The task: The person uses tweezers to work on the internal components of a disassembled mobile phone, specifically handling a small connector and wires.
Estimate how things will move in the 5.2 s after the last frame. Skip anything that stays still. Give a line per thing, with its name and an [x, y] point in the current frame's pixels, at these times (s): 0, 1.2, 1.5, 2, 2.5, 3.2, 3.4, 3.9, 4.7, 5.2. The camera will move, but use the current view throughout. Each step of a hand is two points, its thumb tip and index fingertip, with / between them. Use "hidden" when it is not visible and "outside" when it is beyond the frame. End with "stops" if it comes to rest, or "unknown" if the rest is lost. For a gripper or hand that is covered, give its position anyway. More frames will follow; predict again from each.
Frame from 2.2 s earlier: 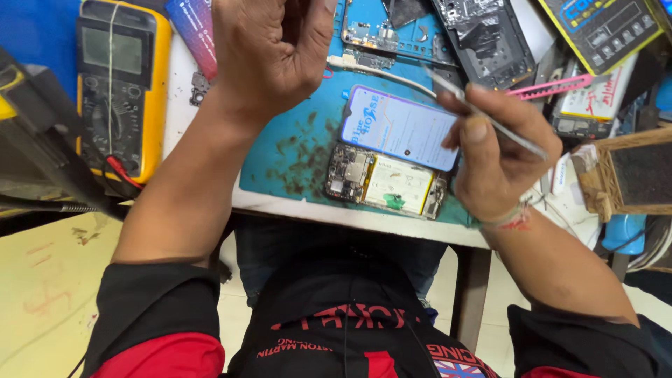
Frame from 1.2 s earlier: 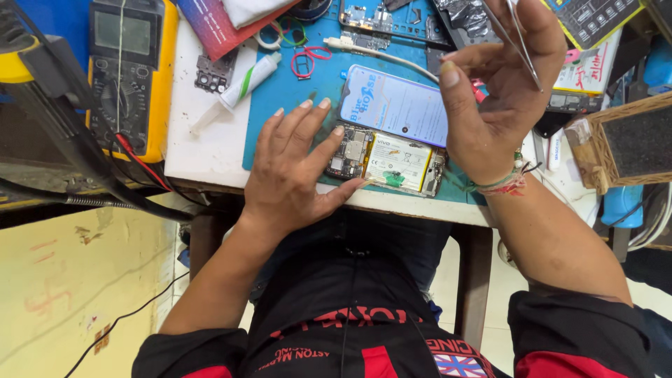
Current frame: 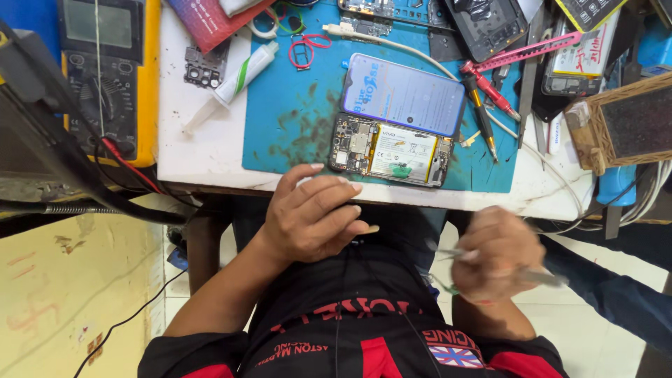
metal tweezers: [504, 267] [392, 144] [381, 135] [381, 127] [381, 126] [403, 120] [519, 134] [506, 159] [489, 175] [487, 175]
left hand: [369, 222]/[353, 210] [367, 170]/[358, 135] [363, 169]/[356, 138] [361, 165]/[356, 138] [360, 166]/[355, 137] [359, 164]/[356, 137] [360, 163]/[358, 139] [436, 189]/[433, 151] [433, 187]/[433, 146] [432, 193]/[434, 155]
right hand: [501, 260]/[480, 251] [383, 150]/[383, 133] [373, 144]/[376, 127] [373, 141]/[381, 124] [373, 139]/[378, 125] [387, 139]/[396, 124] [469, 127]/[480, 128] [475, 145]/[470, 145] [475, 164]/[454, 146] [472, 164]/[454, 147]

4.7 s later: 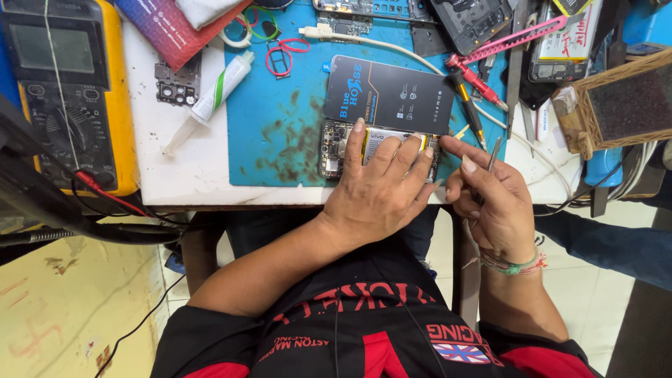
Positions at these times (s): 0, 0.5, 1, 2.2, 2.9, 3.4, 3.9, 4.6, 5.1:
metal tweezers: [487, 173] [485, 173] [486, 170] [491, 178] [494, 181] [492, 185] [491, 222] [415, 241] [405, 236]
left hand: [430, 190]/[427, 148] [428, 198]/[428, 158] [383, 174]/[356, 135] [377, 178]/[357, 136] [393, 188]/[356, 129] [385, 190]/[354, 132] [386, 195]/[351, 129] [363, 203]/[363, 179] [359, 194]/[368, 176]
right hand: [472, 164]/[449, 143] [469, 164]/[449, 144] [465, 167]/[449, 152] [479, 171]/[456, 167] [487, 171]/[463, 169] [486, 175]/[462, 173] [543, 192]/[478, 216] [390, 219]/[400, 222] [383, 208]/[388, 213]

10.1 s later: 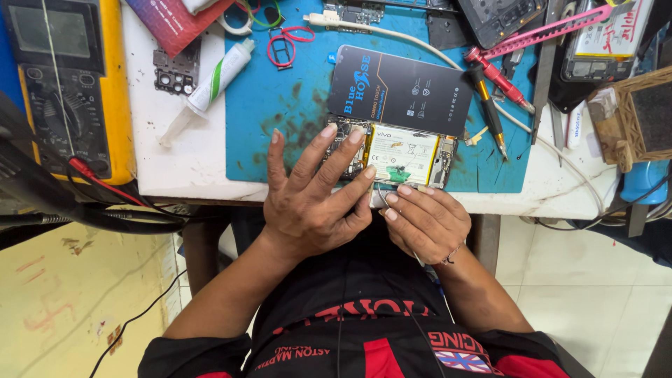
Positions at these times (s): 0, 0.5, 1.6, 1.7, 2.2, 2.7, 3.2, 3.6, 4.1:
metal tweezers: [405, 235] [403, 234] [403, 233] [403, 233] [405, 236] [428, 249] [431, 248] [433, 248] [437, 249]
left hand: [368, 191]/[371, 171] [368, 192]/[372, 172] [368, 192]/[370, 172] [368, 192]/[370, 172] [366, 193]/[370, 172] [368, 267]/[352, 260] outside outside [429, 342]/[415, 337]
right hand: [386, 209]/[390, 211] [387, 208]/[391, 211] [386, 209]/[390, 211] [388, 210]/[390, 210] [384, 211]/[391, 213] [406, 231]/[423, 230] [411, 230]/[429, 227] stops

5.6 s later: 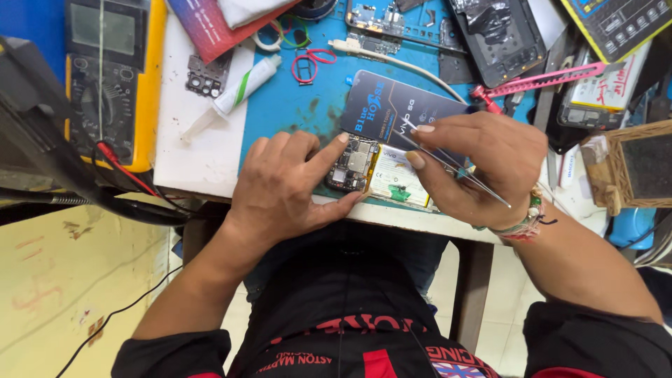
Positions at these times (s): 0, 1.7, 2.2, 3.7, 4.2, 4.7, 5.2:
metal tweezers: [458, 171] [485, 138] [454, 140] [434, 148] [431, 150] [435, 152] [435, 155]
left hand: [358, 197]/[342, 138] outside [348, 128]/[359, 82] [348, 131]/[349, 111] [347, 131]/[346, 111] [364, 135]/[357, 119] [361, 173]/[364, 140]
right hand: [418, 147]/[428, 128] [444, 122]/[456, 105] [418, 138]/[421, 118] [407, 145]/[405, 132] [406, 152]/[402, 139] [409, 155]/[399, 142] [407, 158]/[397, 143]

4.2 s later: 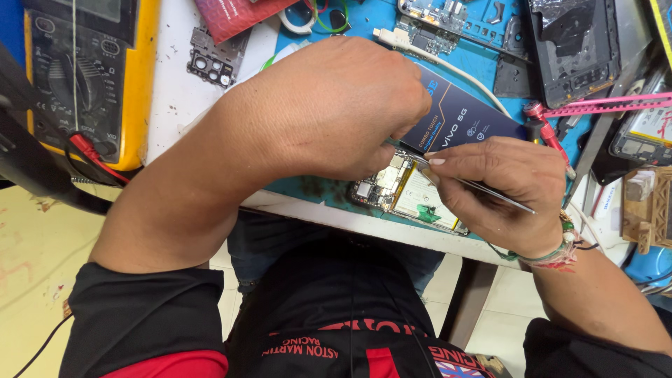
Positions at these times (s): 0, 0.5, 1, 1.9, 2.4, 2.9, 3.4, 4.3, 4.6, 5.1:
left hand: [377, 147]/[377, 123] [397, 158]/[391, 138] [384, 194]/[394, 159] [383, 191]/[393, 160] [383, 187]/[393, 154] [384, 188]/[392, 158] stops

